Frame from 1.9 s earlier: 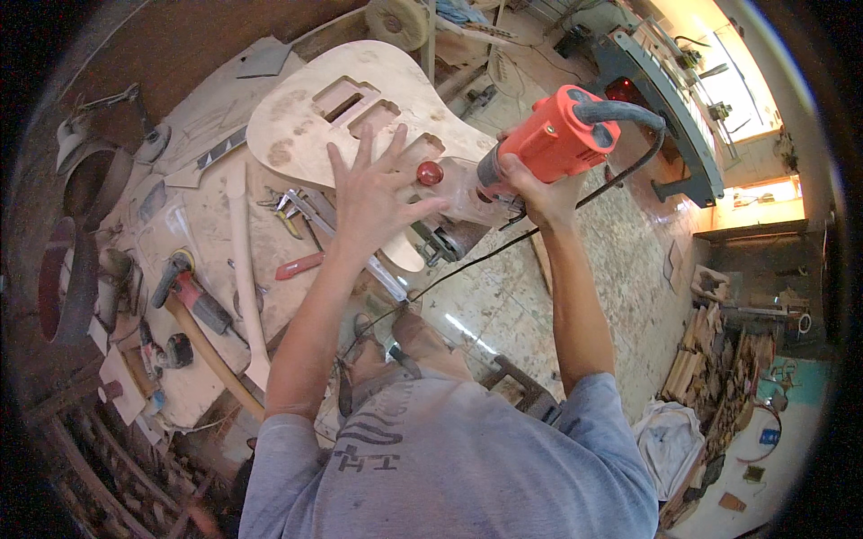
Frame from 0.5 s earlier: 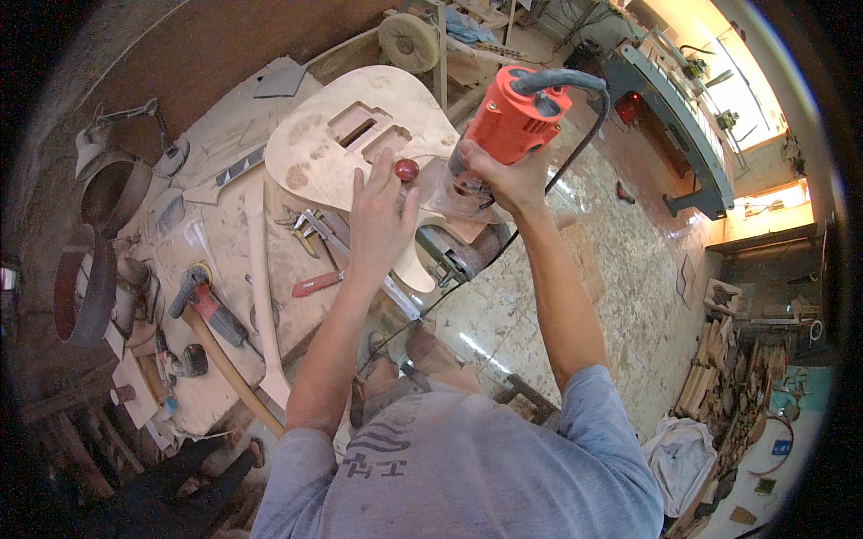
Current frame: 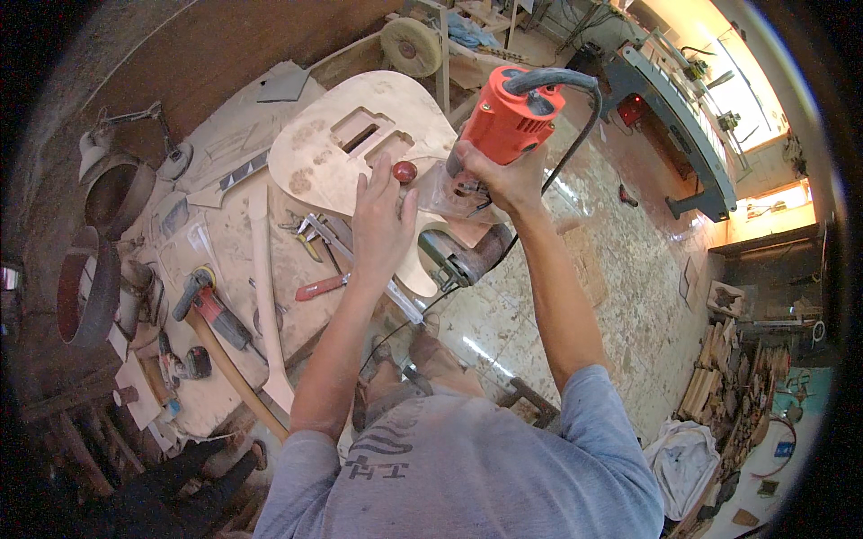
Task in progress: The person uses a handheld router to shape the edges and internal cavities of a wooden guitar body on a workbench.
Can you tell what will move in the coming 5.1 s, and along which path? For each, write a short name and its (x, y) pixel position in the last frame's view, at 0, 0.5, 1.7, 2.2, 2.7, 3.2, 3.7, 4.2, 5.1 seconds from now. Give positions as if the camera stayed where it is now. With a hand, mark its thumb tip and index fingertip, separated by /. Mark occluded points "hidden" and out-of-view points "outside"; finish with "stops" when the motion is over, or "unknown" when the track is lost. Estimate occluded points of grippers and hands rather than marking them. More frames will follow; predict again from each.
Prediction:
orange handheld router: (499, 132) (494, 130) (536, 165) (545, 175) (532, 163) (510, 143) (494, 131) stops
left hand: (411, 194)/(399, 174) (407, 192)/(400, 166) (435, 217)/(433, 189) (440, 221)/(443, 195) (431, 211)/(431, 187) (414, 200)/(406, 180) (407, 194)/(394, 175) stops
right hand: (458, 146)/(480, 122) (452, 147)/(473, 125) (497, 181)/(517, 153) (508, 190)/(525, 164) (492, 179)/(513, 151) (469, 163)/(487, 133) (453, 151)/(472, 119) stops

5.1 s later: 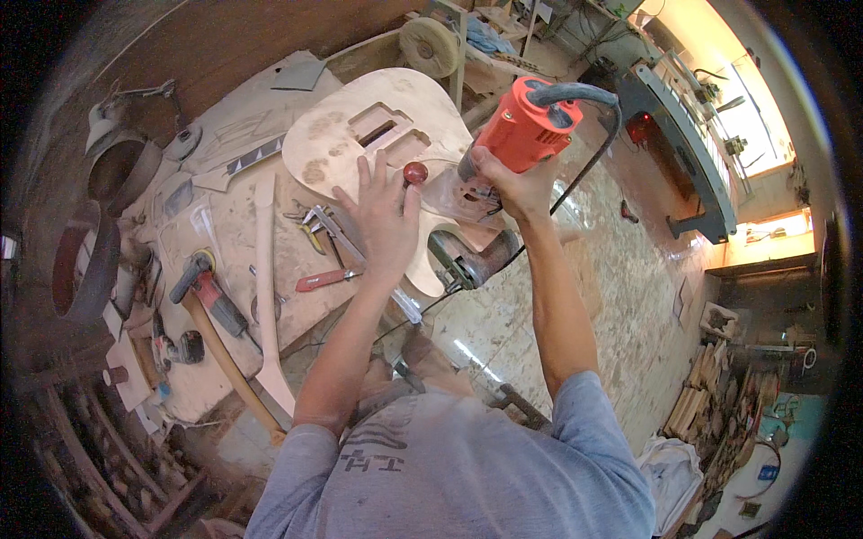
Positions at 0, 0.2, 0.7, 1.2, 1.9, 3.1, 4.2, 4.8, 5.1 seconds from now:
orange handheld router: (514, 137) (512, 138) (507, 141) (504, 144) (500, 148) (498, 154) (501, 156) (514, 166) (520, 171)
left hand: (414, 191)/(405, 170) (412, 192)/(404, 168) (412, 191)/(404, 173) (410, 194)/(402, 180) (407, 194)/(396, 180) (403, 197)/(387, 188) (405, 195)/(383, 185) (413, 203)/(386, 163) (417, 208)/(411, 201)
right hand: (472, 152)/(492, 128) (467, 153)/(491, 128) (465, 155)/(486, 133) (461, 159)/(482, 136) (453, 167)/(477, 140) (450, 172)/(474, 143) (451, 172)/(479, 144) (465, 181)/(491, 150) (472, 187)/(501, 150)

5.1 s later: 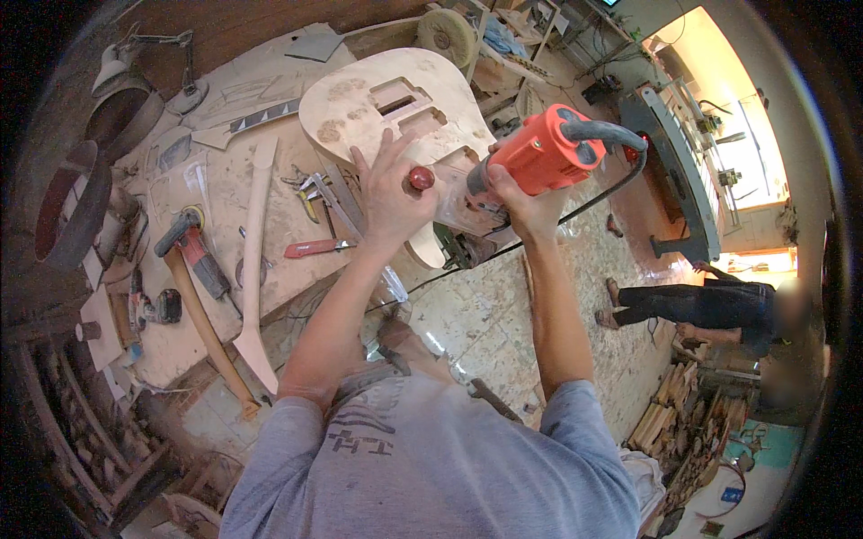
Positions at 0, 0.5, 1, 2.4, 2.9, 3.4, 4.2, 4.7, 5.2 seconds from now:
orange handheld router: (533, 160) (521, 152) (510, 132) (514, 136) (506, 137) (508, 139) (526, 127) (538, 150) (532, 141)
left hand: (425, 184)/(419, 176) (422, 180)/(417, 166) (422, 172)/(411, 162) (427, 178)/(415, 164) (417, 178)/(408, 165) (417, 183)/(407, 161) (433, 166)/(421, 145) (442, 179)/(430, 164) (437, 178)/(429, 157)
right hand: (489, 166)/(519, 137) (482, 162)/(501, 141) (471, 150)/(495, 109) (477, 151)/(494, 121) (467, 152)/(483, 125) (470, 159)/(482, 132) (483, 138)/(505, 119) (496, 152)/(521, 136) (497, 159)/(508, 132)

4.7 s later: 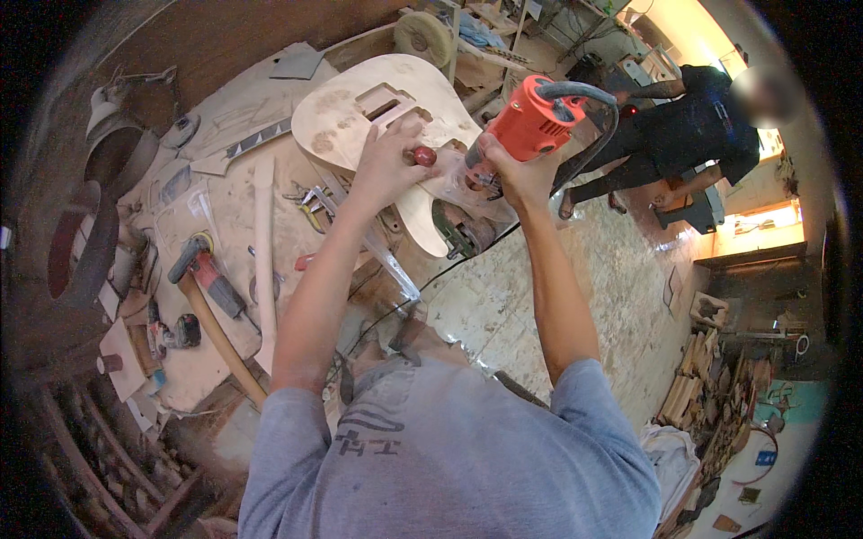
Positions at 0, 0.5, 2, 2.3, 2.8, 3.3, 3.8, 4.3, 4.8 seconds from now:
orange handheld router: (520, 131) (513, 123) (408, 129) (422, 130) (428, 131) (426, 131) (479, 118) (475, 103) (438, 115)
left hand: (434, 173)/(421, 160) (429, 173)/(419, 154) (415, 218)/(391, 209) (418, 214)/(394, 207) (421, 215)/(395, 207) (424, 213)/(399, 208) (530, 110)/(475, 75) (493, 60)/(446, 57) (450, 186)/(409, 164)
right hand: (479, 138)/(501, 119) (480, 144)/(488, 118) (487, 173)/(444, 128) (505, 198)/(426, 132) (497, 200)/(428, 142) (493, 192)/(434, 142) (462, 172)/(427, 141) (461, 160)/(429, 132) (463, 164)/(434, 144)

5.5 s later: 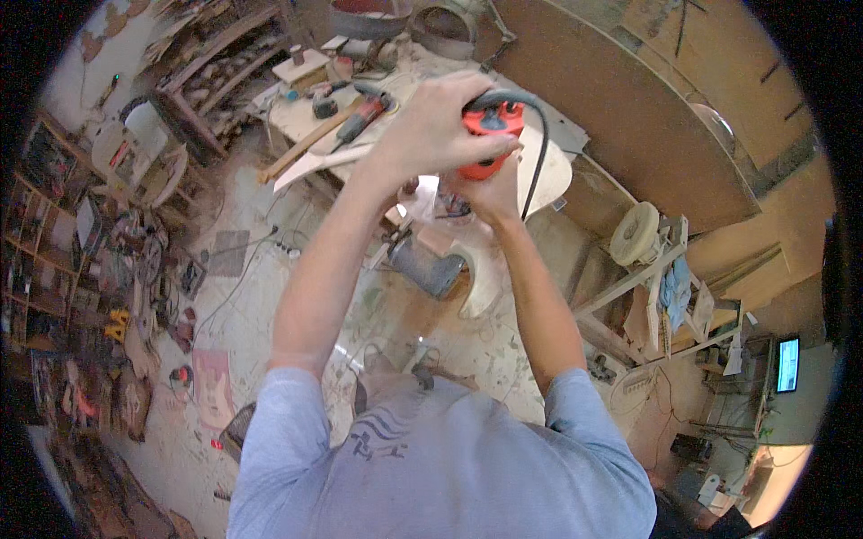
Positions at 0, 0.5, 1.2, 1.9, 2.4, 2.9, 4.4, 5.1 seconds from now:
orange handheld router: (485, 148) (477, 155) (455, 161) (411, 158) (408, 155) (403, 157) (413, 160) (412, 158)
left hand: (508, 146)/(495, 104) (435, 136)/(428, 106) (401, 206)/(394, 189) (383, 215)/(373, 200) stops
right hand: (442, 176)/(461, 138) (440, 177)/(454, 153) (480, 239)/(478, 195) (470, 224)/(461, 196) (467, 222)/(457, 194) stops

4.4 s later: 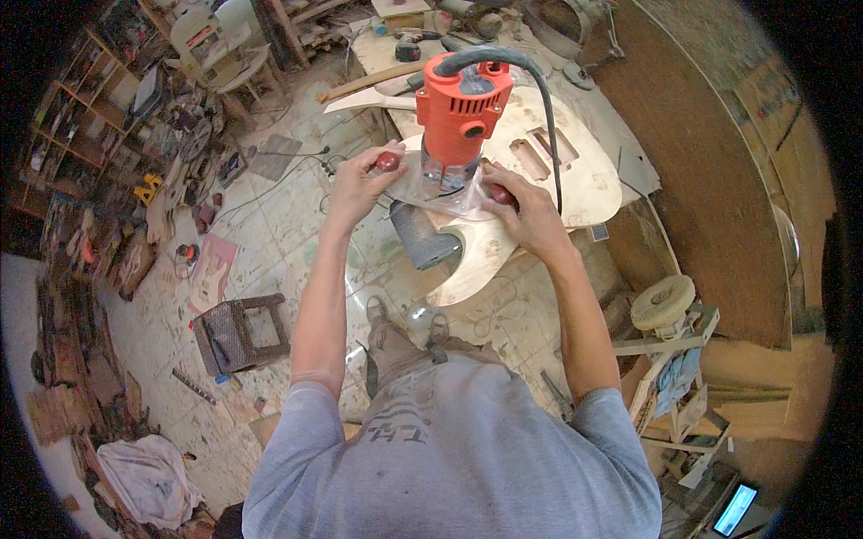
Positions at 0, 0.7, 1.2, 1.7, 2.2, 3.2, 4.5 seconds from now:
orange handheld router: (457, 124) (457, 122) (450, 125) (454, 126) (452, 135) (454, 137) (480, 147)
left hand: (405, 169)/(401, 150) (403, 169)/(400, 151) (399, 179)/(393, 161) (402, 175)/(400, 153) (398, 190)/(390, 169) (396, 196)/(388, 175) (405, 213)/(390, 192)

